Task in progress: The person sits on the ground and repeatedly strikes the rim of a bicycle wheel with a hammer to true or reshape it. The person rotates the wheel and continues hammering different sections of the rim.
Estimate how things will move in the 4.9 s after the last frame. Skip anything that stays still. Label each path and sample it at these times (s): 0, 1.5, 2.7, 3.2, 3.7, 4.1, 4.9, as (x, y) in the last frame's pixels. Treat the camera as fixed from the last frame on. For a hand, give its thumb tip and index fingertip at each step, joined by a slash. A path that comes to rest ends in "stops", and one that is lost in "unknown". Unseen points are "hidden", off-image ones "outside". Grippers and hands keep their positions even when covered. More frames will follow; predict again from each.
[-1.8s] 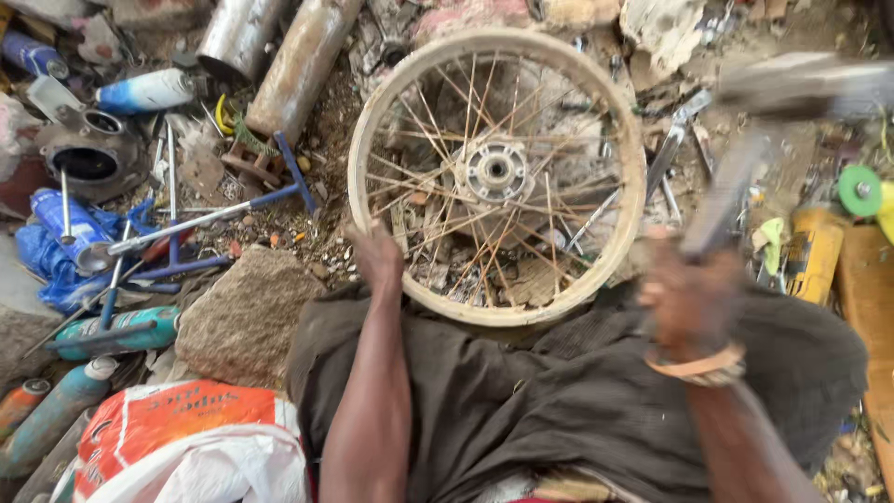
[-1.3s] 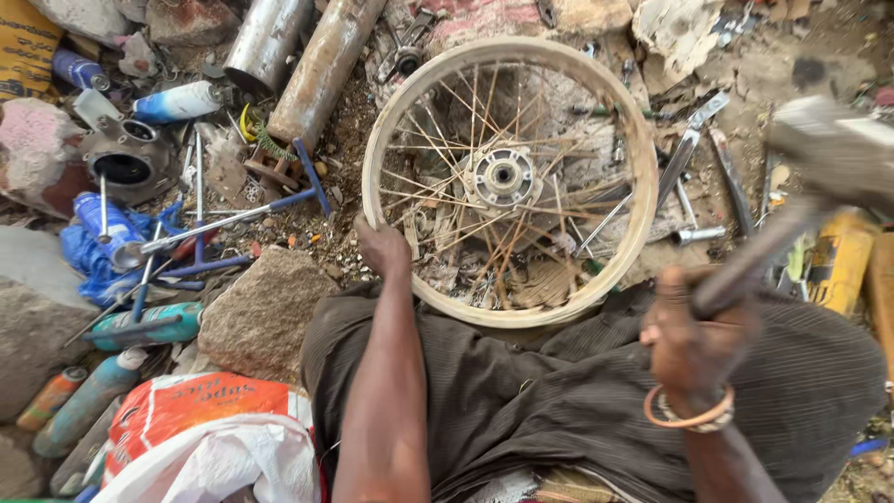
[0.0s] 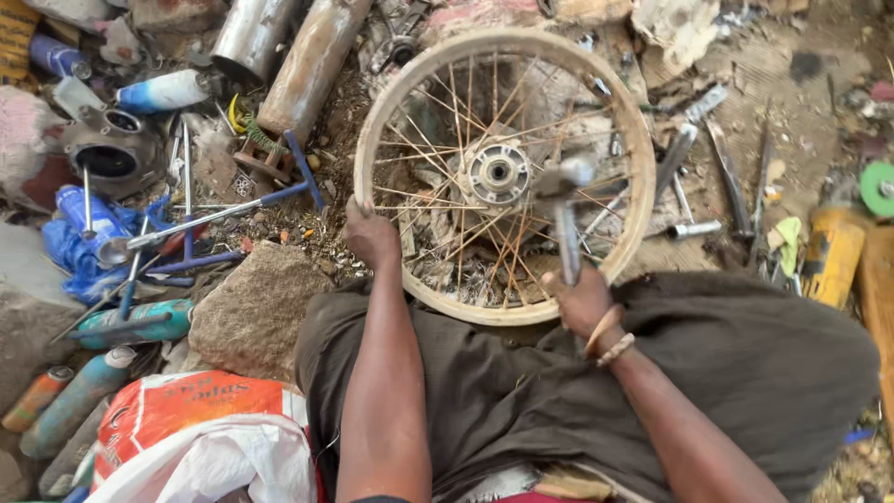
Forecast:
steel-handled hammer: (566, 224) (678, 186) (863, 204) (681, 144) (585, 223) (860, 224) (779, 226)
left hand: (363, 206)/(355, 194) (371, 210)/(368, 217) (372, 211)/(364, 210) (375, 220)/(378, 223) (376, 222)/(375, 222) stops
right hand: (558, 260)/(570, 271) (597, 218)/(607, 223) (811, 174)/(810, 179) (620, 249)/(623, 249) (546, 262)/(556, 265) (809, 200)/(810, 202) (764, 206)/(782, 222)

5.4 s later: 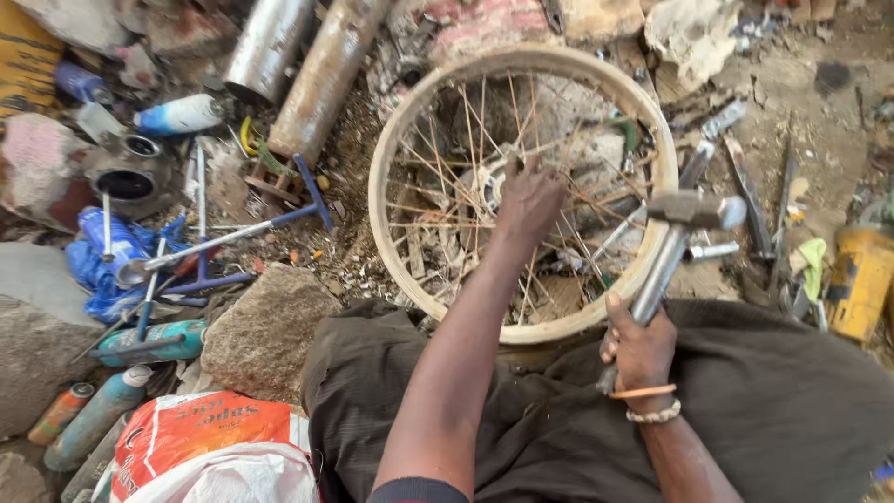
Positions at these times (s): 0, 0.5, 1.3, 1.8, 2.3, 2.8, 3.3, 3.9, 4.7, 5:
steel-handled hammer: (668, 258) (652, 266) (824, 234) (820, 257) (659, 269) (713, 250) (656, 234) (659, 267) (825, 281) (597, 242)
left hand: (548, 195)/(555, 196) (449, 133)/(427, 130) (385, 224)/(384, 226) (380, 230)/(373, 226) (530, 206)/(526, 205) (421, 197)/(413, 217) (383, 226)/(377, 219) (526, 227)/(533, 219) (369, 197)/(366, 225) (381, 204)/(381, 225)
right hand: (610, 299)/(621, 309) (603, 298)/(610, 309) (663, 230)/(668, 240) (748, 236)/(759, 259) (613, 306)/(621, 316) (671, 311)/(647, 317) (636, 281)/(621, 303) (645, 303)/(625, 326) (791, 277)/(740, 258) (586, 293)/(576, 316)

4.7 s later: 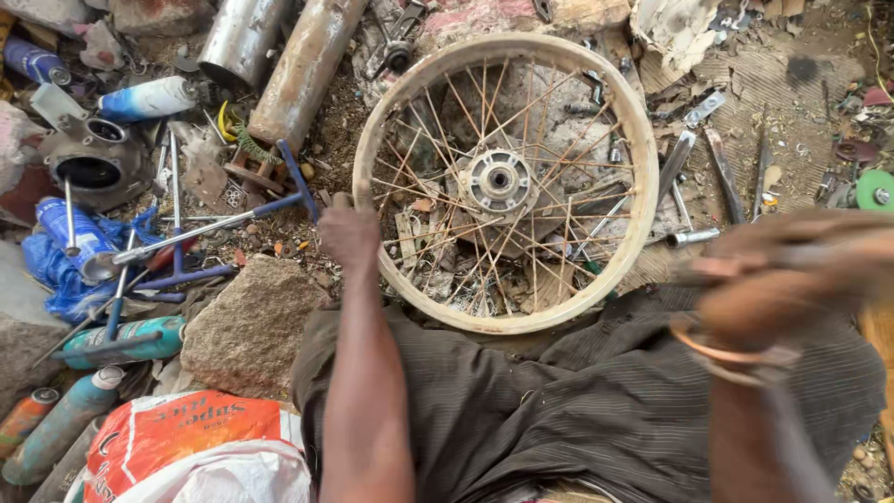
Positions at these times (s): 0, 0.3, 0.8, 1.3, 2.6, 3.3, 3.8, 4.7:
steel-handled hammer: (810, 258) (586, 228) (649, 196) (859, 225) (846, 229) outside (678, 223) (879, 255)
left hand: (354, 187)/(351, 216) (365, 194)/(365, 216) (377, 220)/(375, 243) (369, 218)/(368, 242) (375, 232)/(375, 249) (385, 234)/(371, 242) (382, 244)/(377, 250) (375, 224)/(373, 235)
right hand: (780, 255)/(729, 240) (576, 279)/(566, 303) (603, 208)/(601, 237) (839, 215)/(780, 228) (775, 265)/(761, 246) (871, 233)/(820, 226) (669, 285)/(649, 293) outside/(811, 230)

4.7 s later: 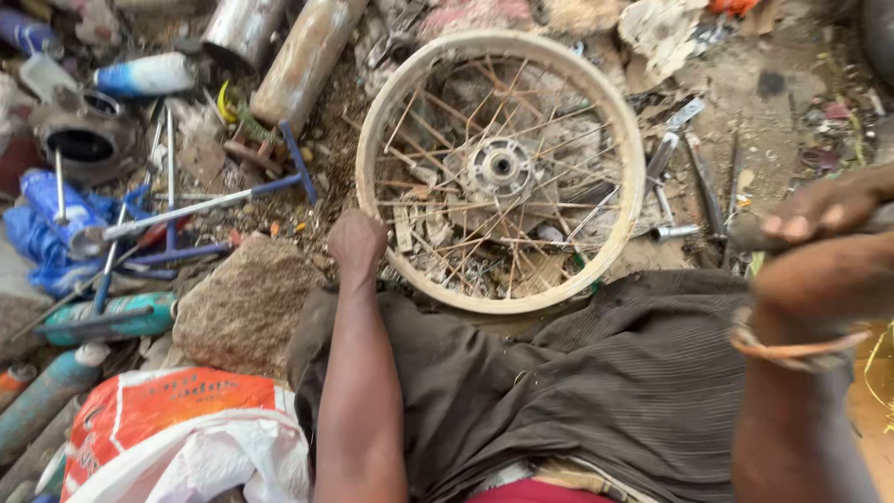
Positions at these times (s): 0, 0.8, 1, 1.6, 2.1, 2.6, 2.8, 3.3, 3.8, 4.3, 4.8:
steel-handled hammer: (845, 226) (755, 230) (573, 250) (538, 250) (819, 298) (646, 184) (768, 259) (610, 223) (531, 256) (802, 120) (704, 223)
left hand: (369, 215)/(366, 226) (377, 227)/(375, 232) (383, 231)/(377, 236) (374, 216)/(373, 228) (391, 238)/(387, 242) (376, 232)/(375, 240) (381, 237)/(379, 244) (384, 241)/(382, 242) (383, 240)/(381, 244) (391, 203)/(397, 222) (493, 216)/(490, 237)
right hand: (860, 215)/(786, 207) (636, 240)/(626, 242) (561, 280)/(554, 288) (540, 277)/(533, 289) (845, 290)/(800, 274) (627, 278)/(613, 300) (770, 272)/(715, 271) (605, 290)/(592, 313) (531, 295)/(530, 317) (747, 182)/(739, 204) (662, 221)/(659, 224)

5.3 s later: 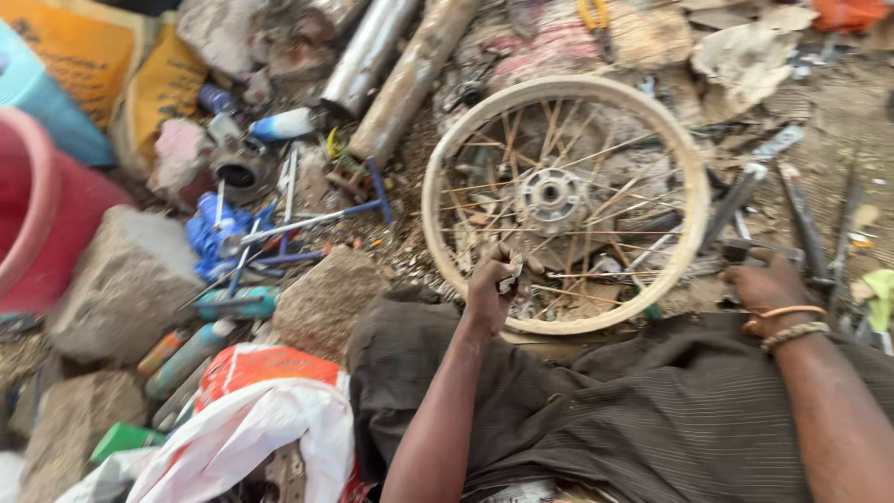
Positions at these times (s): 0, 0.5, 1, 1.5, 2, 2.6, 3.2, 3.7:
spoked metal wheel: (557, 200) (557, 200) (557, 200) (556, 200) (555, 194) (585, 125) (540, 155) (446, 70)
steel-handled hammer: (757, 265) (750, 266) (740, 256) (687, 269) stops
left hand: (511, 253)/(513, 253) (249, 132)/(281, 120) (412, 194)/(437, 191) (447, 238)/(429, 235) (430, 241)/(425, 235) (363, 134)/(390, 117) (343, 184)/(355, 184) (491, 112)/(427, 43)
right hand: (724, 274)/(754, 255) (726, 277)/(736, 261) (715, 282)/(734, 264) (686, 216)/(724, 218) (710, 194)/(704, 229) (826, 127)/(819, 117) (691, 127)/(698, 109) (607, 133)/(608, 113)

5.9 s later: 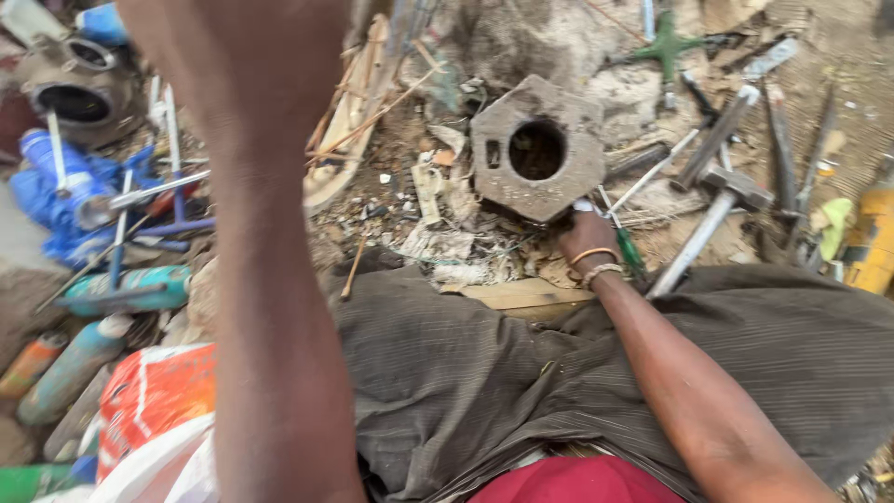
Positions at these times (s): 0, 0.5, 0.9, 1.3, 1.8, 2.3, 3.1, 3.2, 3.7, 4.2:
handful of metal fragments: (583, 207) (572, 214) (443, 145) (438, 152) (486, 86) (506, 85) (549, 84) (566, 81) hidden hidden
right hand: (559, 229)/(569, 219) (574, 206)/(571, 202) (442, 158)/(444, 156) (436, 166)/(444, 173) (472, 94)/(488, 83) (478, 95)/(487, 90) (579, 35)/(531, 49) (566, 33)/(541, 42) (530, 163)/(543, 164) (529, 158)/(543, 164)

